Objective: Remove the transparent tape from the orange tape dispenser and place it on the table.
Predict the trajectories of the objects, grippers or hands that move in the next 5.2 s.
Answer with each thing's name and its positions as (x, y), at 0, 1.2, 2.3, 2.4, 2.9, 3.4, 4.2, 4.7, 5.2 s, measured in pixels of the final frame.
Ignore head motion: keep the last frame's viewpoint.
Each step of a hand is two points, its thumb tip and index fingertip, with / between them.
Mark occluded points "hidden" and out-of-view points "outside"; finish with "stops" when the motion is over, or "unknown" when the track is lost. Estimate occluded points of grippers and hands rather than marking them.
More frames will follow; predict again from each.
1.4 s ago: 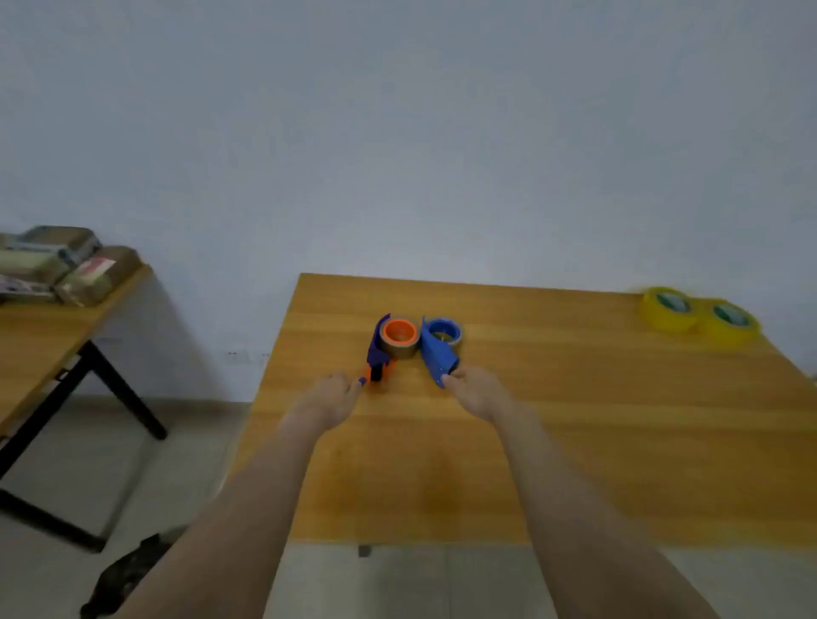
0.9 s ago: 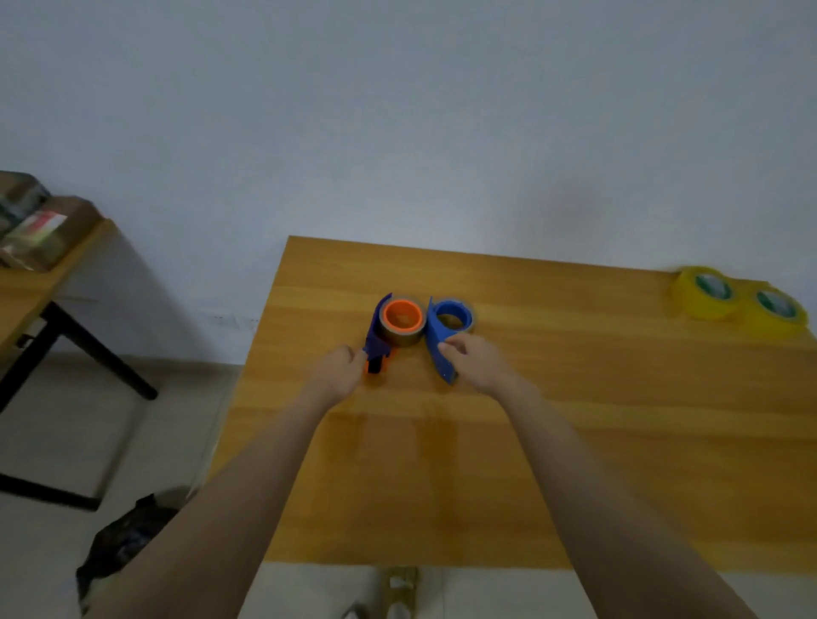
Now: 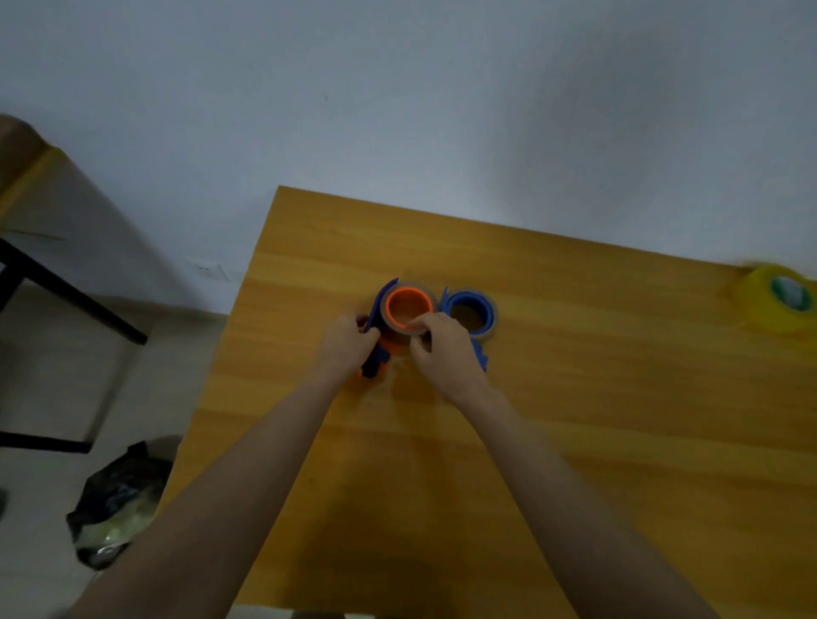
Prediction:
orange and navy tape dispenser: (389, 328) (381, 405) (390, 409) (392, 405) (389, 405) (383, 405) (375, 418) stops
thin brownish transparent tape roll: (408, 309) (408, 404) (430, 410) (432, 406) (428, 415) (415, 423) (413, 378) (391, 331) (364, 305)
left hand: (375, 325)/(372, 321) (362, 389)/(364, 385) (379, 373)/(383, 385) (375, 381)/(380, 391) (360, 404)/(362, 399) (353, 403)/(346, 395) (346, 404)/(334, 408) (368, 325)/(361, 326) (345, 307)/(337, 308)
right hand: (415, 332)/(409, 322) (422, 380)/(427, 373) (435, 387)/(435, 378) (438, 386)/(437, 382) (440, 397)/(433, 398) (426, 399)/(429, 411) (435, 355)/(440, 390) (412, 320)/(414, 326) (466, 329)/(467, 318)

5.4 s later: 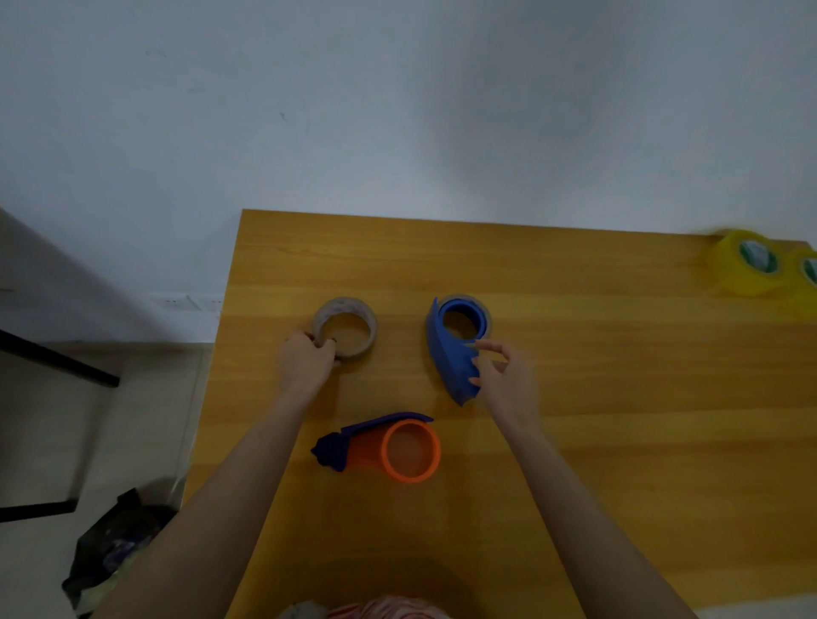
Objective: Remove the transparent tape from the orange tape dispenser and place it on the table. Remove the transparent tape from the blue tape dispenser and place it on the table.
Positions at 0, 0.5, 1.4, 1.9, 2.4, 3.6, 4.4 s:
blue tape dispenser: (454, 347) (454, 347) (459, 353) (445, 387) (450, 400) (421, 417) (337, 435)
thin brownish transparent tape roll: (463, 320) (463, 320) (477, 311) (471, 344) (478, 352) (454, 366) (455, 311)
left hand: (330, 338)/(318, 341) (377, 351)/(370, 342) (455, 330)/(456, 343) (423, 331)/(431, 375) (420, 339)/(421, 391) (389, 343)/(386, 399) (287, 377)/(310, 422)
right hand: (482, 349)/(477, 340) (481, 307)/(498, 309) (487, 315)/(494, 327) (482, 336)/(488, 360) (488, 343)/(494, 372) (477, 334)/(496, 386) (468, 317)/(466, 323)

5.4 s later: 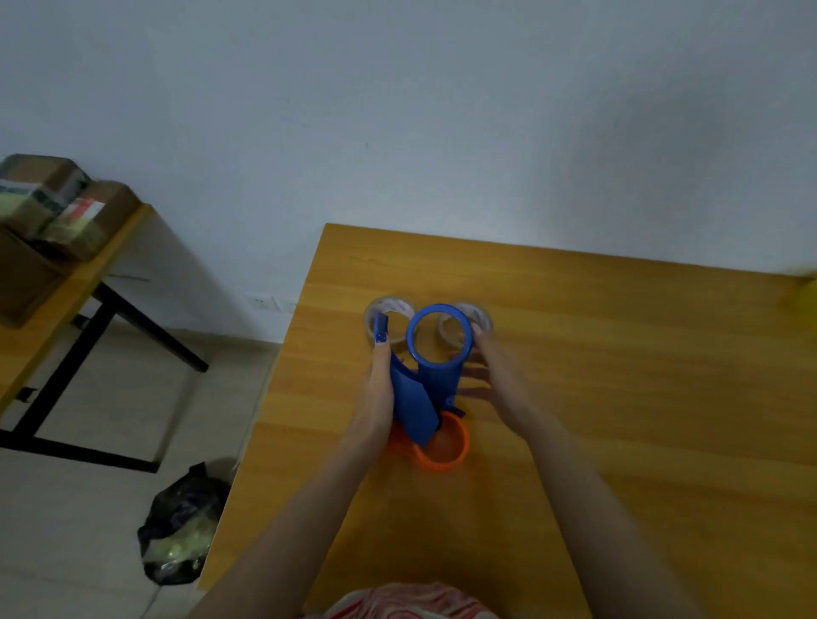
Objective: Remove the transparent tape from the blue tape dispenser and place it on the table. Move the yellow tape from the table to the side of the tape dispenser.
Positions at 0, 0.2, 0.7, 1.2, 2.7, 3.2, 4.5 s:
orange and navy tape dispenser: (420, 445) (420, 445) (429, 436) (385, 420) (361, 417) (361, 417) hidden
blue tape dispenser: (424, 375) (455, 380) (514, 412) (494, 432) (490, 439) stops
left hand: (388, 334)/(420, 345) (430, 339)/(464, 352) (436, 427)/(434, 395) (383, 397)/(387, 387) (544, 396)/(523, 361) (675, 420)/(646, 383) outside
right hand: (468, 326)/(449, 337) (470, 354)/(470, 344) (529, 390)/(537, 386) (507, 406)/(512, 409) (620, 406)/(621, 409) (756, 428)/(748, 424) outside

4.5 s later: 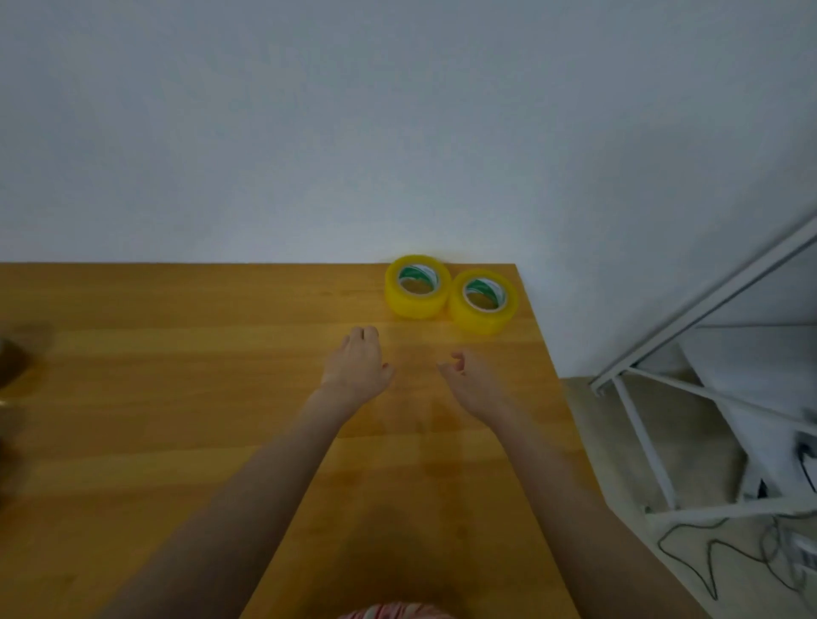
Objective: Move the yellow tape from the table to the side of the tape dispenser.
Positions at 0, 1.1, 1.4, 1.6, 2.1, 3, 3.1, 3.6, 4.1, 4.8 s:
thick yellow tape roll: (483, 300) (482, 300) (477, 330) (454, 340) (389, 354) (356, 372) (356, 373) (319, 389) (185, 442) outside
thick yellow tape roll: (417, 286) (417, 286) (417, 286) (417, 286) (417, 286) (428, 312) (430, 321) (402, 338) (296, 391) (127, 359)
left hand: (391, 358)/(374, 332) (424, 374)/(406, 357) (430, 359)/(414, 361) (422, 344)/(412, 363) (376, 360)/(374, 373) (348, 370)/(344, 387) (349, 371)/(345, 387) (304, 390)/(302, 408) (151, 446)/(150, 466) outside
right hand: (438, 358)/(453, 351) (470, 325)/(479, 314) (457, 348)/(468, 340) (441, 367)/(448, 356) (386, 375)/(386, 368) (412, 341)/(416, 323) (410, 349)/(417, 330) (372, 373)/(383, 344) (232, 434)/(266, 404) (52, 400)/(89, 373)

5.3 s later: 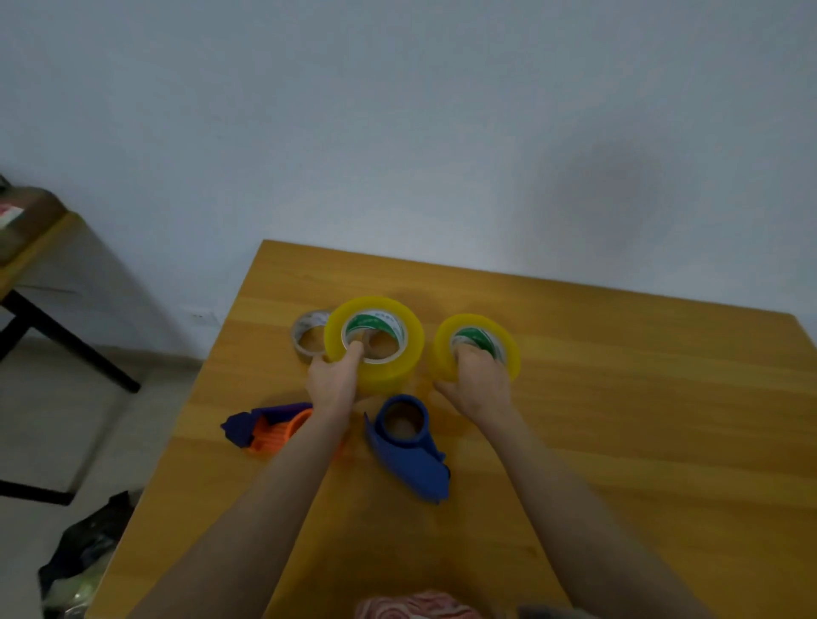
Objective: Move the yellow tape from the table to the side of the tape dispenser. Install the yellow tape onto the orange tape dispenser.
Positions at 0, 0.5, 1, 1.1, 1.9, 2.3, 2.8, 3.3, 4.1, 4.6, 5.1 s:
orange and navy tape dispenser: (274, 428) (274, 428) (274, 428) (274, 428) (274, 428) (274, 428) (274, 428) (292, 434) (251, 433) (253, 437) (273, 420)
thick yellow tape roll: (374, 342) (340, 314) (292, 271) (280, 269) (277, 288) stops
thick yellow tape roll: (476, 352) (448, 320) (392, 275) (384, 272) (381, 275) (382, 275) (369, 315) (358, 356) (284, 401) (300, 397) (326, 390)
left hand: (359, 340)/(342, 354) (328, 316)/(320, 321) (280, 261)/(271, 275) (264, 261)/(253, 278) (263, 288)/(234, 303) (265, 285)/(230, 286) (319, 363)/(320, 354) (279, 405)/(277, 408) (245, 403)/(259, 400) (247, 413)/(260, 390) (256, 413)/(265, 403)
right hand: (431, 374)/(454, 363) (408, 338)/(427, 332) (356, 299)/(375, 274) (349, 296)/(369, 273) (347, 297)/(367, 276) (344, 298)/(365, 274) (332, 349)/(354, 326) (319, 395)/(344, 371) (247, 445)/(267, 409) (266, 446)/(287, 418) (286, 428)/(314, 400)

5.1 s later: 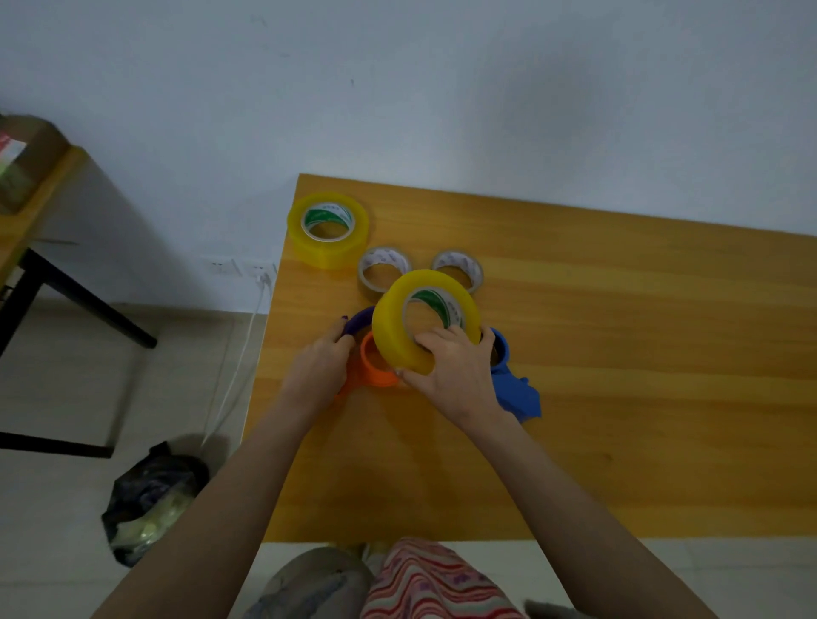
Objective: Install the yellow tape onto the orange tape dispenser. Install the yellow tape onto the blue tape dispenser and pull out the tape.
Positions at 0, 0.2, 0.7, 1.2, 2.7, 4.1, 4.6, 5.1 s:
orange and navy tape dispenser: (363, 356) (363, 363) (350, 371) (355, 359) stops
blue tape dispenser: (509, 380) (509, 380) (509, 380) (509, 380) (509, 380) (509, 380) (496, 376) (505, 364)
thick yellow tape roll: (426, 322) (425, 327) (395, 344) (397, 353) (382, 359) stops
left hand: (346, 350)/(348, 341) (353, 346)/(363, 342) (335, 348)/(348, 338) (333, 342)/(341, 335) (341, 336)/(350, 319) (486, 349)/(484, 330) (469, 350)/(487, 325) (490, 339)/(465, 322)
right hand: (396, 360)/(413, 333) (393, 365)/(408, 338) (369, 387)/(378, 359) (377, 399)/(380, 364) (397, 357)/(411, 342) (511, 355)/(528, 353) (503, 346)/(505, 329) (536, 338)/(542, 346)

